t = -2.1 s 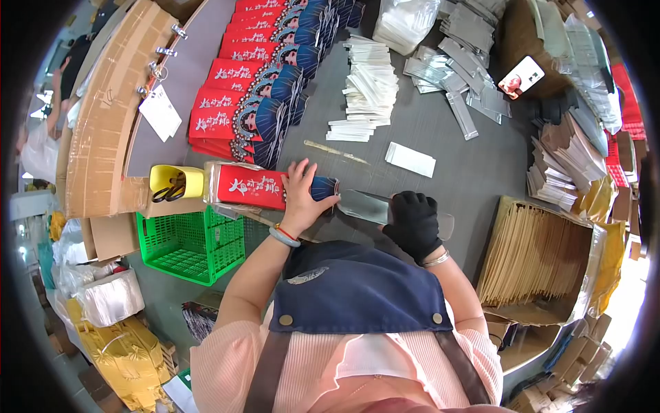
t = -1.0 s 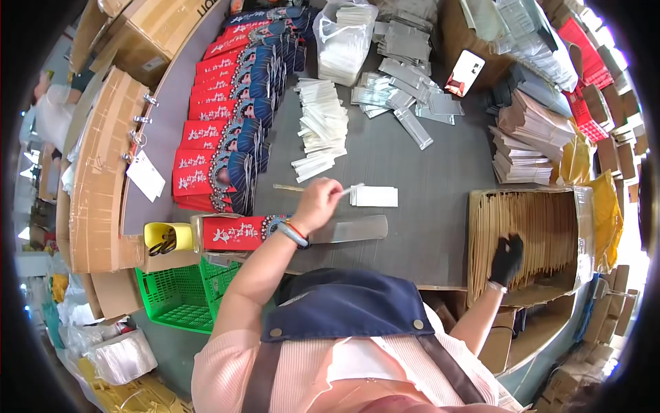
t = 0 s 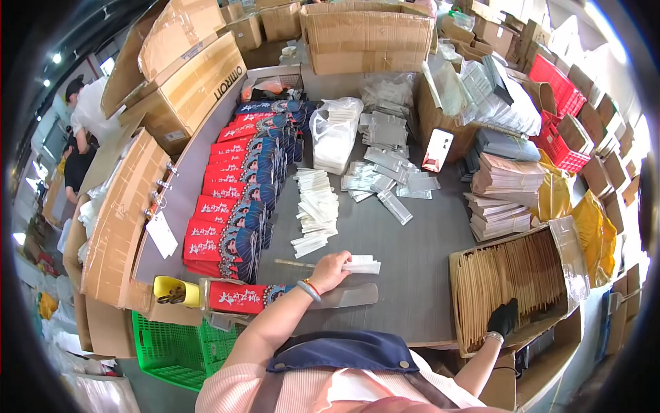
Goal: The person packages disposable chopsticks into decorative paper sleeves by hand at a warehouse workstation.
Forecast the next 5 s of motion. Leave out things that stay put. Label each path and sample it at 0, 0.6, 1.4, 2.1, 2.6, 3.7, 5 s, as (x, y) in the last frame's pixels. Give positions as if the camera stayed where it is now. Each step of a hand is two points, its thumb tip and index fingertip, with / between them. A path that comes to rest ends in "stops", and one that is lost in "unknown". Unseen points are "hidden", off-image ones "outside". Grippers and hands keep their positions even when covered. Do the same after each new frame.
flat metal guide blade: (342, 296) (342, 296) (342, 296) (356, 276) (344, 295) (330, 285) (330, 285)
red and blue paper sleeve: (260, 297) (260, 297) (268, 300) (231, 247) (220, 237) stops
pair of wooden chopsticks: hidden (427, 269) (353, 291) hidden hidden hidden hidden
folded white napkin: (359, 263) (340, 297) (324, 297) hidden hidden hidden hidden
folded white napkin: hidden (352, 261) (352, 261) (352, 261) (352, 261) (354, 260) (334, 296)
thin white toothpick packet: (357, 267) (341, 293) hidden hidden hidden hidden hidden
left hand: (350, 272)/(348, 262) (329, 302)/(331, 289) (317, 315)/(315, 285) (267, 260)/(272, 251) (307, 300)/(282, 274) (344, 268)/(342, 258) (304, 314)/(302, 286)
right hand: (504, 305)/(509, 302) (414, 280)/(409, 279) (372, 288)/(372, 285) (363, 293)/(371, 269) (349, 312)/(352, 288) (500, 304)/(506, 301) (367, 295)/(363, 288)

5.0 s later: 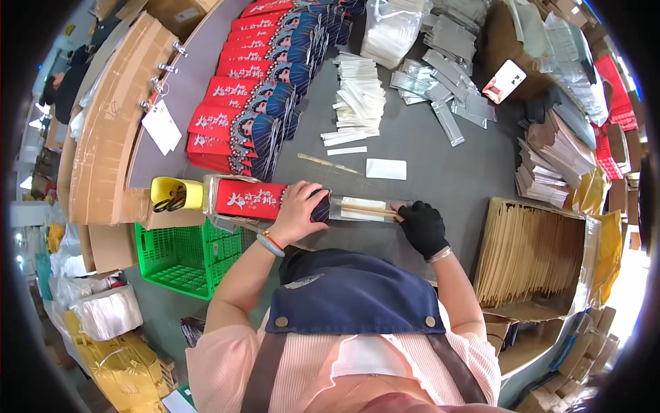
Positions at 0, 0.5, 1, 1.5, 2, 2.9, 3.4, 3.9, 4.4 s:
flat metal guide blade: (376, 211) (376, 211) (404, 195) (383, 215) (373, 210) (373, 210) (373, 210) (373, 210) (417, 201)
red and blue paper sleeve: (273, 201) (295, 202) (248, 138) (235, 128) (235, 128) (235, 128) (235, 128) (235, 128) hidden
red and blue paper sleeve: hidden hidden (275, 203) (272, 198) (271, 201) (271, 201) (273, 202) (290, 202) (235, 110)
pair of wooden chopsticks: (379, 212) (356, 208) hidden hidden hidden hidden hidden hidden hidden
pair of wooden chopsticks: hidden hidden hidden hidden hidden hidden (388, 213) (351, 205) hidden
folded white napkin: (386, 169) (386, 169) (386, 169) (386, 169) (386, 169) (382, 192) (358, 210) hidden hidden
left hand: (325, 226)/(328, 192) (346, 221)/(354, 190) (293, 146)/(302, 137) (330, 209)/(308, 173) (339, 154)/(337, 151) (369, 199)/(364, 187) (329, 228)/(331, 195) (346, 219)/(355, 188) (274, 137)/(285, 126)
right hand: (400, 217)/(396, 207) (357, 214)/(360, 201) (401, 213)/(418, 186) (380, 233)/(388, 204) (453, 209)/(466, 195) (526, 270)/(530, 269) (396, 217)/(392, 209) (351, 215)/(356, 199) (418, 212)/(432, 193)

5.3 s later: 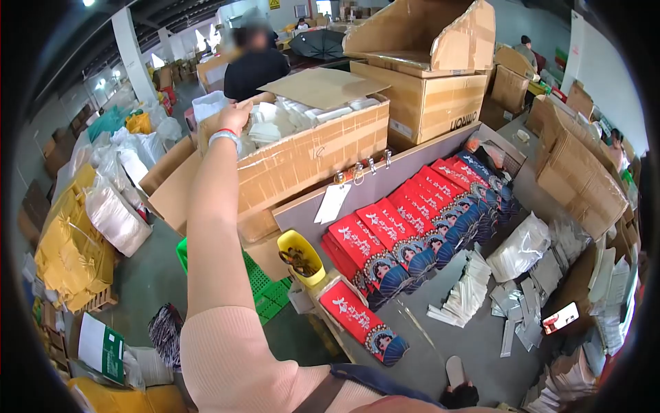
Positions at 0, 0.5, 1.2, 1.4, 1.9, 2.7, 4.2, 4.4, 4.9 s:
flat metal guide blade: (456, 376) (456, 364) (457, 359) (456, 363) (458, 369) (459, 384) (455, 394) (453, 395) (447, 393)
bunch of white napkins: hidden hidden (262, 121) (264, 119) (266, 119) (362, 96) (478, 334) stops
left hand: (249, 101)/(237, 105) (274, 102)/(260, 101) (269, 112)/(251, 118) (270, 112)/(250, 113) (268, 106)/(250, 105) (373, 69)/(366, 70) (456, 360)/(476, 343) (385, 362)/(413, 352) (378, 360)/(404, 357)
right hand: (451, 385)/(463, 388) (451, 384)/(465, 384) (456, 379)/(471, 375) (450, 386)/(466, 383) (449, 388)/(465, 385) (447, 388)/(468, 382) (441, 396)/(466, 387) (441, 397)/(466, 388) (437, 399)/(459, 389)

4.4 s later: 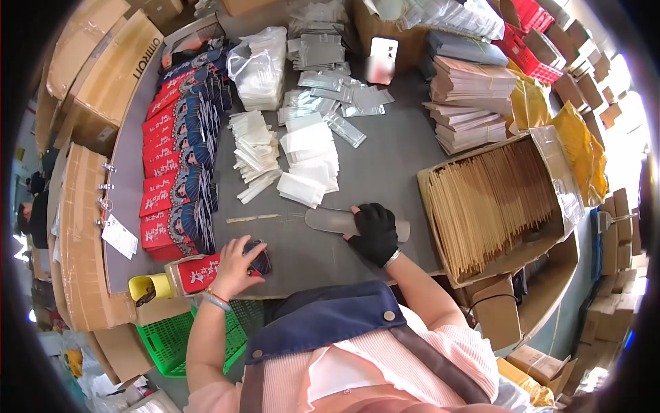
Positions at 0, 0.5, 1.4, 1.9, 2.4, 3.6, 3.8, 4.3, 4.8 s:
flat metal guide blade: (354, 224) (347, 229) (295, 249) (303, 242) stops
pair of wooden chopsticks: hidden hidden hidden hidden hidden hidden hidden (500, 177) (351, 205)
folded white napkin: hidden hidden hidden hidden hidden (308, 194) (308, 193) (304, 199) (298, 248)
left hand: (261, 274)/(264, 243) (260, 277)/(269, 252) (268, 257)/(244, 235) (255, 204)/(252, 199) (248, 203)/(250, 200) (300, 211)/(296, 206) (300, 212)/(295, 207) (300, 215)/(294, 211) (286, 257)/(282, 253)
right hand: (347, 237)/(355, 208) (346, 243)/(350, 215) (282, 273)/(275, 246) (451, 203)/(458, 190) (487, 141)/(506, 82) (489, 215)/(496, 208) (490, 215)/(495, 208) (495, 205)/(498, 199) (362, 221)/(358, 217)

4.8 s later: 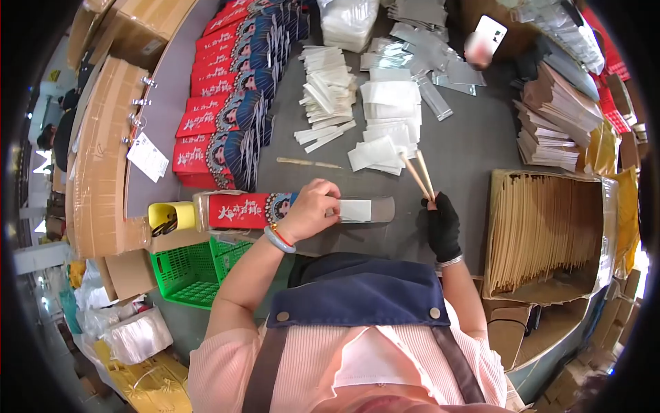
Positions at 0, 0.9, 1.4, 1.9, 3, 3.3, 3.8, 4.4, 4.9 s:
flat metal guide blade: (356, 211) (356, 211) (381, 206) (381, 208) (371, 206) stops
red and blue paper sleeve: (263, 210) (276, 212) (257, 198) (225, 112) stops
red and blue paper sleeve: hidden hidden hidden (258, 209) (267, 209) (267, 209) (267, 209) (262, 211) (281, 209)
pair of wooden chopsticks: (422, 181) (353, 208) hidden hidden hidden hidden hidden hidden hidden
pair of wooden chopsticks: hidden hidden hidden hidden hidden hidden (421, 186) (367, 206) hidden
folded white napkin: hidden hidden hidden hidden hidden (376, 151) (361, 207) (343, 208) hidden
thin white toothpick packet: hidden hidden hidden hidden (331, 151) (341, 170) (358, 205) hidden hidden
left hand: (337, 217)/(334, 211) (329, 230)/(334, 195) (307, 217)/(318, 207) (315, 208)/(288, 180) (322, 161)/(319, 157) (358, 162)/(356, 151) (345, 207)/(342, 196) (322, 228)/(319, 189) (336, 224)/(346, 190)
right hand: (428, 202)/(425, 196) (360, 213)/(360, 202) (376, 228)/(384, 196) (385, 226)/(392, 194) (537, 250)/(544, 245) (543, 250)/(551, 248) (450, 209)/(448, 194) (397, 206)/(391, 198) (346, 216)/(349, 195)

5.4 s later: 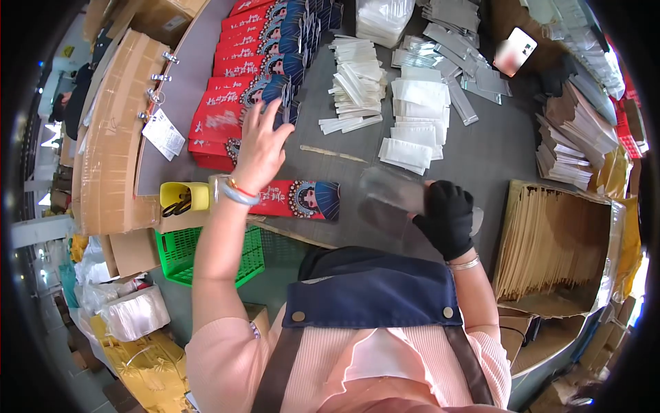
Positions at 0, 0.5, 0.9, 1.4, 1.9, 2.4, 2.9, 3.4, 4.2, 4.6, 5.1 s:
flat metal guide blade: (418, 198) (392, 210) (391, 205) (391, 205) (391, 205) (391, 205) (391, 205) (391, 205) (427, 209) (410, 212) (393, 212)
red and blue paper sleeve: (242, 122) (246, 103) (246, 103) (246, 103) (246, 103) (246, 103) (246, 103) (246, 103) hidden hidden hidden
red and blue paper sleeve: (284, 198) (282, 197) (284, 197) (284, 197) (284, 197) (284, 197) (287, 199) (306, 198) hidden hidden (242, 93)
pair of wooden chopsticks: hidden hidden hidden hidden (573, 242) (521, 200) (382, 204) (375, 200) hidden hidden hidden
folded white napkin: hidden hidden hidden hidden (407, 153) (384, 205) (366, 201) hidden hidden hidden hidden
thin white toothpick packet: hidden hidden (354, 127) (375, 142) (379, 171) (383, 200) hidden hidden hidden hidden hidden
left hand: (291, 153)/(298, 133) (340, 203)/(313, 168) (336, 137)/(334, 130) (360, 150)/(358, 148) (389, 157)/(393, 141) (372, 203)/(373, 190) (339, 224)/(345, 188) (356, 216)/(369, 183) (335, 207)/(331, 173) (330, 203)/(313, 170) (338, 203)/(314, 170)
right hand: (414, 216)/(427, 185) (380, 227)/(385, 194) (445, 209)/(461, 188) (537, 267)/(544, 265) (554, 272)/(558, 272) (504, 233)/(502, 227) (414, 213)/(407, 202) (371, 211)/(379, 188) (414, 226)/(432, 196) (401, 223)/(414, 198) (379, 227)/(389, 197)

